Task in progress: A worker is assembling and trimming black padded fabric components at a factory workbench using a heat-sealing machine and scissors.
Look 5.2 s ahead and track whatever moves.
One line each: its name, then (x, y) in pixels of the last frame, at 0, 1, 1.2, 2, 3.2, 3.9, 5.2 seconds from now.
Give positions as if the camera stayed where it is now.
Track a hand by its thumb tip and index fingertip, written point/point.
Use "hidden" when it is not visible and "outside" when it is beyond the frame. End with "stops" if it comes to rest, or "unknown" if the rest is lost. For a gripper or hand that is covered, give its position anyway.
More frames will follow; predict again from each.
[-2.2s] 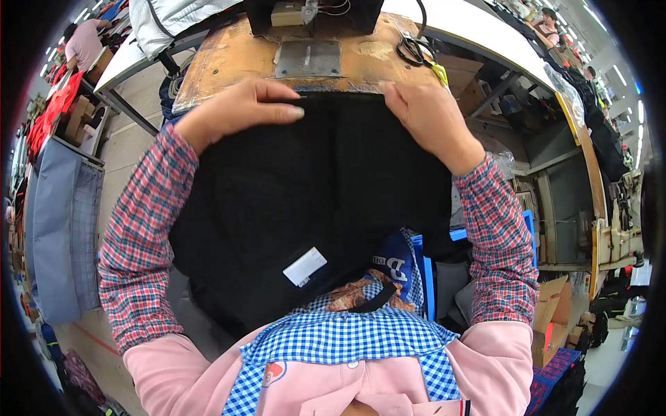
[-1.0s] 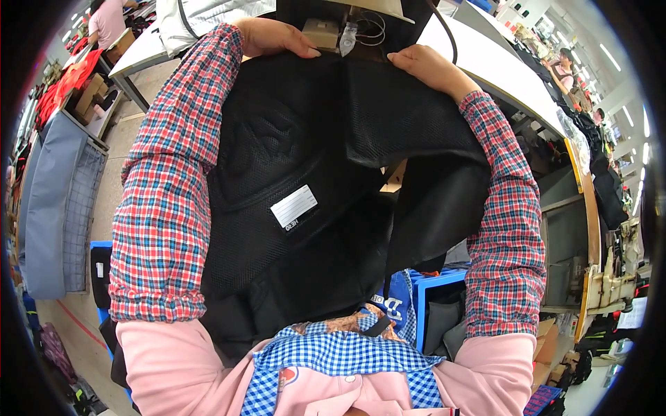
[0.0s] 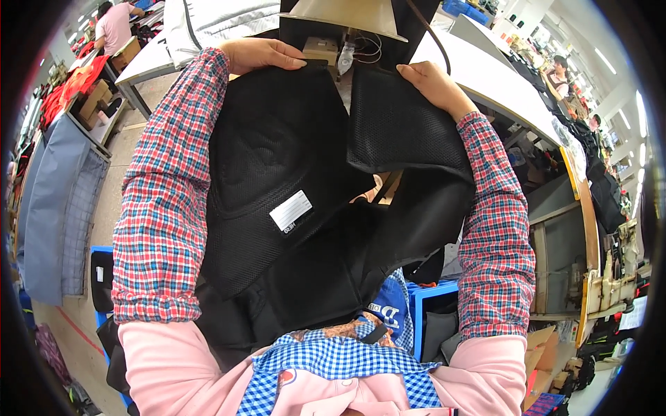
black padded panel with mesh flap: (411, 146) (543, 289) (488, 319) (436, 330) stops
black padded panel with white label: (273, 172) (298, 189) (292, 191) (331, 214) (363, 296) (394, 224) (392, 143)
black embossed padded panel: hidden hidden hidden hidden hidden (289, 217) (297, 167)
left hand: (302, 64)/(305, 62) (266, 83)/(270, 78) (255, 100)/(257, 92) (321, 141)/(319, 133) (348, 241)/(321, 229) (299, 142)/(298, 128) (313, 62)/(309, 62)
right hand: (397, 68)/(404, 80) (543, 333)/(538, 332) (480, 341)/(478, 344) (385, 226)/(423, 184) (331, 265)/(329, 242) (380, 147)/(393, 159) (375, 87)/(375, 84)

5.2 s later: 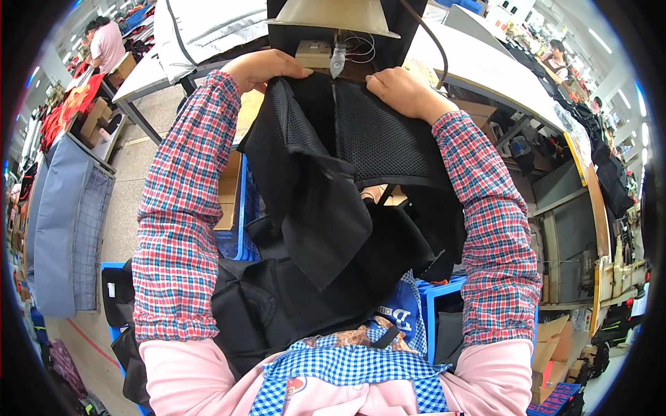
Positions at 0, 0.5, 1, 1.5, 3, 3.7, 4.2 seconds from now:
black padded panel with white label: (395, 146) (393, 135) (400, 136) (407, 215) (372, 162) (389, 263) (398, 156)
black embossed padded panel: (302, 177) (302, 170) (293, 164) (251, 194) (271, 232) (256, 244) (264, 167)
left hand: (308, 70)/(305, 70) (309, 62)/(307, 64) (287, 65)/(285, 65) (221, 125)/(216, 122) (283, 193)/(281, 181) (307, 200)/(305, 183) (310, 95)/(288, 96)
right hand: (373, 90)/(373, 87) (369, 78)/(374, 84) (378, 72)/(387, 84) (406, 130)/(413, 142) (363, 91)/(366, 88) (385, 209)/(383, 197) (389, 115)/(405, 125)

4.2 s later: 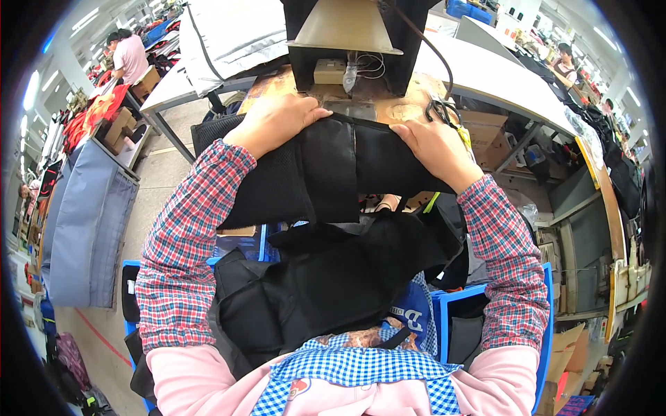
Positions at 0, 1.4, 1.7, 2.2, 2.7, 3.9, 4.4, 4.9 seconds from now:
black padded panel with white label: (401, 164) (396, 139) (403, 135) (555, 161) (503, 315) (523, 319) stops
black embossed padded panel: (286, 177) (298, 149) (304, 146) (160, 174) (224, 246) (162, 262) (255, 292) (263, 266)
black-handled scissors with yellow strap: (441, 109) hidden hidden hidden hidden (444, 105) (429, 133) (295, 211)
left hand: (326, 113)/(307, 113) (324, 80)/(313, 78) (326, 76)/(317, 73) (145, 120)/(154, 106) (137, 191)/(150, 188) (125, 216)/(118, 233) (256, 246)/(250, 253) (247, 220)/(245, 232)
right hand: (397, 129)/(413, 138) (385, 91)/(407, 102) (395, 89)/(403, 88) (576, 148)/(576, 146) (460, 300)/(464, 301) (438, 110)/(442, 108) (440, 147)/(440, 126) (308, 224)/(308, 203)

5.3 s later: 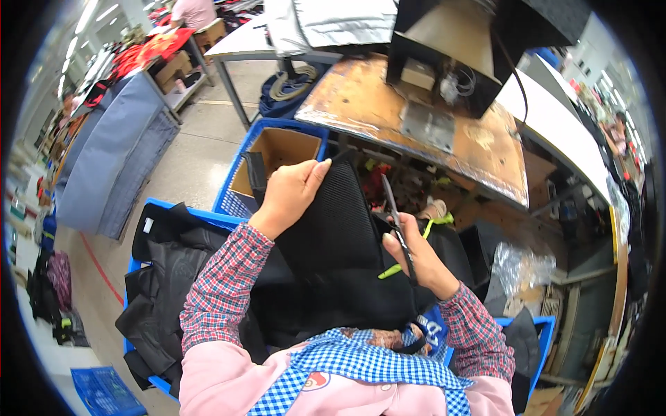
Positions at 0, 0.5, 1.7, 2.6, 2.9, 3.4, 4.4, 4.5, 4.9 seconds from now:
black embossed padded panel: (328, 224) (339, 236) (354, 122) (351, 171) (343, 182) (344, 187) (339, 143) (343, 135) (339, 119)
black-handled scissors with yellow strap: (398, 224) (386, 213) (394, 161) (412, 187) (409, 212) (400, 217) (400, 177) (399, 163) (401, 133)
left hand: (329, 163)/(316, 179) (350, 179)/(333, 190) (391, 79)/(385, 73) (388, 120)/(381, 114) (363, 262)/(378, 196) (344, 194)/(353, 182) (367, 113)/(346, 118) (371, 97)/(352, 102) (381, 83)/(377, 83)
right hand: (384, 238)/(395, 218) (370, 229)/(385, 210) (372, 159)/(387, 143) (386, 194)/(382, 175) (392, 191)/(383, 192) (395, 192)/(387, 201) (382, 181)/(397, 158) (385, 167)/(400, 147) (392, 146)/(409, 125)

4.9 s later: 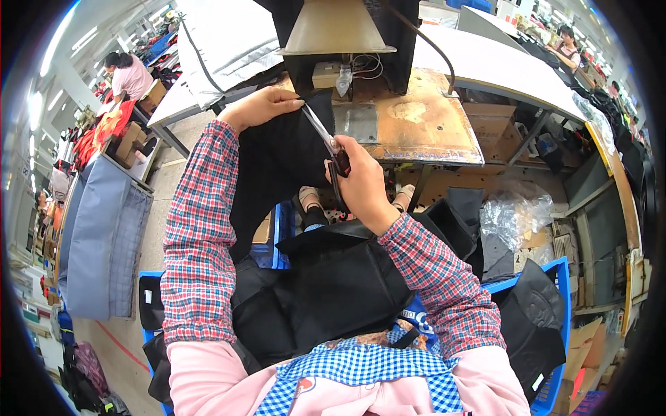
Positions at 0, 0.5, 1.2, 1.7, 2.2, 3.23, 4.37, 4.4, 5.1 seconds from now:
black embossed padded panel: (276, 156) (278, 158) (307, 243) (339, 298) (336, 294) (334, 288) (341, 233) (341, 227) (371, 191)
black-handled scissors with yellow strap: (333, 151) (332, 153) (424, 217) (509, 255) (449, 219) (430, 205) (392, 149) (388, 141) (364, 95)
left hand: (301, 106)/(301, 107) (304, 106)/(303, 108) (296, 211)/(297, 188) (345, 227)/(346, 218) (366, 225)/(374, 204) (368, 232)/(376, 220) (342, 157)/(350, 150) (342, 154)/(349, 148) (339, 119)/(343, 112)
right hand: (329, 166)/(338, 140) (331, 165)/(338, 141) (412, 214)/(402, 187) (501, 264)/(509, 244) (447, 229)/(452, 195) (433, 216)/(435, 183) (389, 163)/(379, 141) (388, 160)/(376, 138) (367, 104)/(363, 82)

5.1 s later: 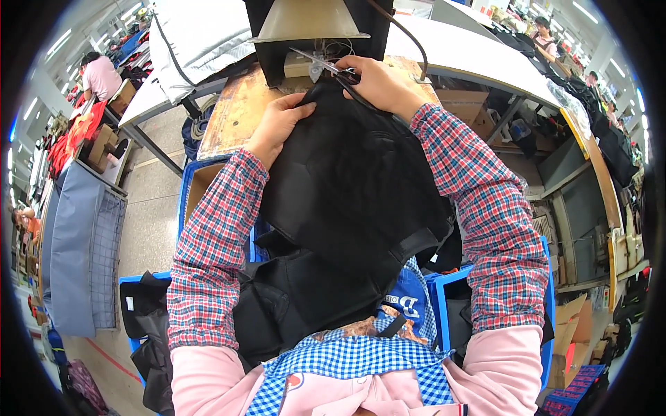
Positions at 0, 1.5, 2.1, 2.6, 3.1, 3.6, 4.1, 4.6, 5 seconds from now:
black embossed padded panel: (349, 177) (335, 260) (326, 259) (335, 266) (326, 262) (288, 224) (287, 182) (276, 175) (359, 286)
black-handled scissors with yellow strap: (341, 77) (389, 213) (406, 213) (428, 194) (429, 110) (396, 91) stops
left hand: (315, 105)/(318, 98) (292, 230)/(291, 215) (330, 234)/(332, 211) (364, 207)/(364, 198) (325, 178)/(328, 169) (275, 120)/(280, 118) (297, 85)/(298, 81) (284, 77)/(286, 75) (402, 272)/(418, 258)
right hand: (343, 88)/(339, 68) (384, 224)/(386, 207) (392, 226)/(390, 210) (412, 206)/(415, 189) (419, 119)/(426, 103) (314, 164)/(311, 158) (305, 132)/(315, 130) (298, 124)/(307, 122) (406, 208)/(404, 201)

